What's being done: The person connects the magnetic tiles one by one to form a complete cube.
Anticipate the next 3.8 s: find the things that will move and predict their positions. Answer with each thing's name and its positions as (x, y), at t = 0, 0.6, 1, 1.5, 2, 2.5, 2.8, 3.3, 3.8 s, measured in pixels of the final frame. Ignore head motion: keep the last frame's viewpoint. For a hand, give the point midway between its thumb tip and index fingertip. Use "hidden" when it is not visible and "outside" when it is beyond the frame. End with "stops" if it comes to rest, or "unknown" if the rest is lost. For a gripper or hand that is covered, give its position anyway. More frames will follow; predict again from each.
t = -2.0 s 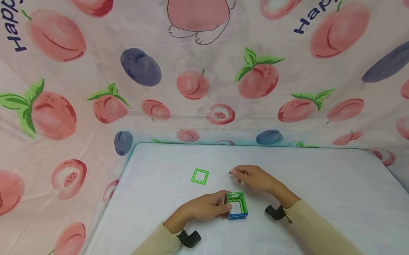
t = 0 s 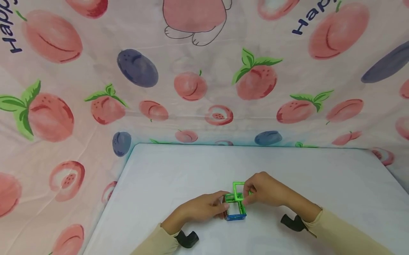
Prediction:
green square magnetic tile: (241, 191) (233, 204) stops
right hand: (245, 202) (237, 215) (245, 193) (241, 206) (240, 208) (242, 191) (236, 197) stops

